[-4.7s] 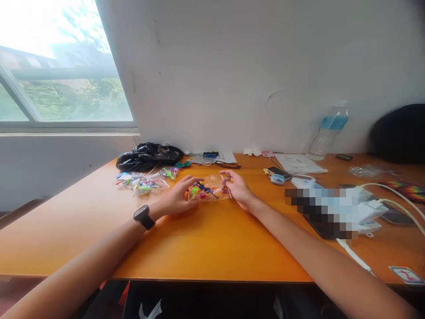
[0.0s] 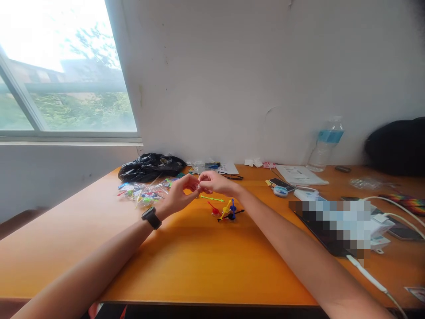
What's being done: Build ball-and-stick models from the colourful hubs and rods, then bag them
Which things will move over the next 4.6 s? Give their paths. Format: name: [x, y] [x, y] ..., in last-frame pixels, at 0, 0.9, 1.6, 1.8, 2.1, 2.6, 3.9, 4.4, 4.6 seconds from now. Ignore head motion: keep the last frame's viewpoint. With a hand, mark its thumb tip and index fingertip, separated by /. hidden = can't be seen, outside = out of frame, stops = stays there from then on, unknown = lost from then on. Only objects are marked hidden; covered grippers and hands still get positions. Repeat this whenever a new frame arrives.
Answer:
white plastic rod: [199, 187] hidden [215, 198] stops
red plastic rod: [214, 210] [215, 210] [201, 185] [200, 186] hidden hidden hidden hidden hidden
yellow plastic rod: [225, 211] [225, 211] [225, 211] [225, 211] [225, 211] [225, 211] [211, 190] [204, 190] [204, 191]
white round hub: [198, 187] [194, 196] stops
red round hub: [215, 211] hidden [201, 181] [199, 185] [195, 198] hidden hidden hidden hidden
left hand: [203, 189]/[199, 188] [196, 198]/[199, 196] [202, 188]/[199, 186] [201, 192]/[200, 190] [198, 204]/[195, 202] [197, 204]/[200, 197] [198, 197]/[200, 188] [206, 193]/[206, 195] [204, 195]/[205, 198]
right hand: [200, 188]/[200, 185] [216, 212]/[216, 210] [199, 187]/[200, 183] [198, 190]/[200, 188] [201, 195]/[200, 190] [211, 196]/[208, 192] [212, 192]/[214, 189] [205, 192]/[206, 191] [206, 191]/[207, 191]

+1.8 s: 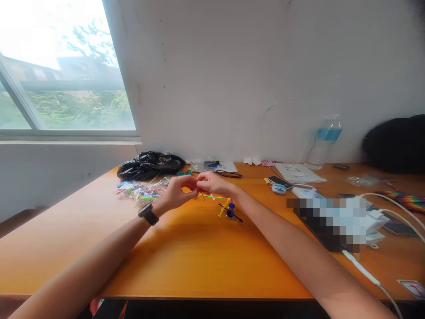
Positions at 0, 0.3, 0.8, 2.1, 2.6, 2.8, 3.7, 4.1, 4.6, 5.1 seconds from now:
red plastic rod: [199, 184] hidden hidden hidden hidden hidden [213, 191] stops
yellow plastic rod: [224, 207] [224, 207] [224, 207] [210, 188] [202, 188] [203, 189] [207, 191] stops
black plastic rod: [230, 213] [230, 213] [230, 213] [230, 213] [230, 213] [230, 213] [229, 210] [207, 183] [204, 189] [214, 193]
red round hub: [197, 183] [194, 196] hidden hidden hidden hidden hidden [192, 201] stops
black round hub: [230, 214] [230, 214] [230, 214] [230, 214] [230, 214] [230, 214] [228, 211] [208, 183] [201, 194] [200, 194]
left hand: [199, 190]/[199, 188] [197, 202]/[194, 200] [196, 202]/[199, 195] [197, 195]/[199, 186] [205, 191]/[204, 193] [203, 193]/[204, 196] [201, 194]/[199, 197] [202, 186]/[203, 182] [200, 197]/[202, 196] [200, 196]/[203, 196]
right hand: [197, 189]/[199, 186] [200, 193]/[199, 188] [210, 194]/[207, 190] [211, 190]/[213, 187] [204, 190]/[205, 189] [205, 190]/[206, 189] [225, 216]/[227, 207] [209, 186]/[206, 183] [207, 190]/[206, 189] [237, 211]/[226, 208]

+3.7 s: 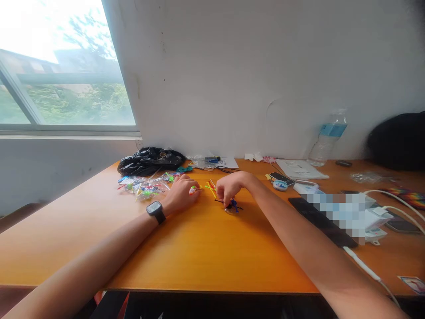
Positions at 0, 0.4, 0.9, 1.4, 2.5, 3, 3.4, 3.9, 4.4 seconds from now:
black plastic rod: [230, 206] [208, 178] [205, 184] [215, 189] [215, 189] [215, 189] hidden hidden hidden
blue plastic rod: [234, 205] [234, 205] [234, 205] [234, 204] [206, 188] [213, 195] [213, 195] hidden hidden
black round hub: [229, 206] [209, 179] [202, 190] [201, 190] hidden hidden [201, 190] hidden hidden
blue round hub: [233, 203] [233, 203] [233, 203] [233, 202] [202, 196] [201, 197] [201, 195] [200, 191] hidden
left hand: [201, 190]/[199, 192] [202, 182]/[204, 178] [201, 193]/[203, 192] [201, 192]/[203, 192] [200, 200]/[203, 198] [203, 200]/[208, 193] [206, 200]/[205, 182] [205, 199]/[207, 190] [204, 194]/[206, 185]
right hand: [226, 212]/[228, 203] [210, 182]/[207, 179] [208, 186]/[207, 185] [238, 207]/[226, 203] [206, 189]/[205, 184] [230, 179]/[234, 178] unknown

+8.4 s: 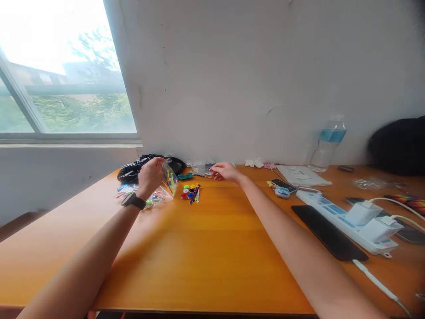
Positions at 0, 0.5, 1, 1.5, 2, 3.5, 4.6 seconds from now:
small clear zip bag: [170, 180] [219, 187] [232, 160] [223, 187] [220, 179] [178, 165] [178, 165]
white plastic rod: hidden [216, 204] hidden hidden hidden [225, 200] [226, 192]
blue plastic rod: hidden [226, 189] [236, 169] [217, 186] [231, 211] stops
red plastic rod: hidden hidden [233, 176] [233, 192] [234, 208] stops
green rod with hub: hidden [214, 194] [230, 165] [220, 180] [244, 201] stops
black rod with hub: hidden [208, 190] [226, 197] [241, 203] [253, 208] stops
left hand: [160, 164]/[164, 162] [223, 147]/[213, 153] [226, 170]/[229, 172] [222, 169]/[218, 173] [227, 170]/[221, 174] [205, 172]/[206, 174] [225, 190]/[225, 196]
right hand: [211, 168]/[210, 172] [213, 156]/[214, 162] [242, 142]/[240, 143] [246, 196]/[236, 195] [233, 194]/[224, 190] [232, 205]/[230, 202] [226, 190]/[227, 191]

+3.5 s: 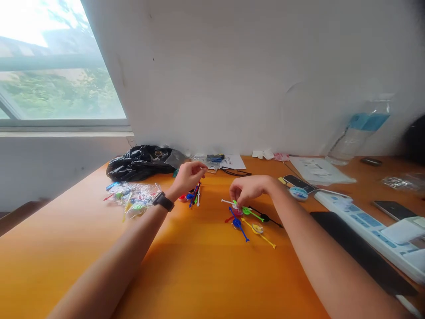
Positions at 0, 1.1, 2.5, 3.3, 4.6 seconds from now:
white plastic rod: [230, 203] [230, 184] [212, 172] [215, 182] [215, 182]
blue plastic rod: [239, 226] [239, 226] [239, 226] [238, 224] [213, 168]
left hand: [207, 170]/[208, 172] [231, 194]/[230, 200] [213, 183]/[215, 183] [208, 188]/[209, 188] [211, 184]/[212, 181]
right hand: [238, 211]/[236, 205] [233, 194]/[234, 194] [212, 181]/[214, 179] [228, 214]/[238, 208] [215, 178]/[214, 177]

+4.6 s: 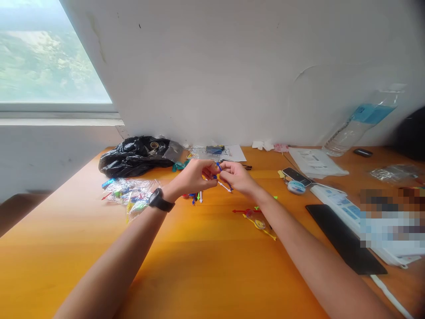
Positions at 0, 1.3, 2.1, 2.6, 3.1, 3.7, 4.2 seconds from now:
blue plastic rod: [218, 168] [229, 186] stops
red plastic rod: [244, 212] [222, 162] [219, 174] [219, 179] [221, 171] [224, 181] [233, 184]
left hand: [216, 182]/[216, 178] [223, 171]/[223, 169] [219, 179]/[221, 178] [217, 178]/[222, 178] [216, 184]/[218, 184] [210, 198]/[213, 201] [210, 191]/[212, 189]
right hand: [219, 175]/[218, 173] [220, 171]/[224, 169] [218, 174]/[215, 177] [218, 176]/[215, 176] [219, 176]/[219, 176] [223, 186]/[221, 183] [255, 225]/[251, 213]

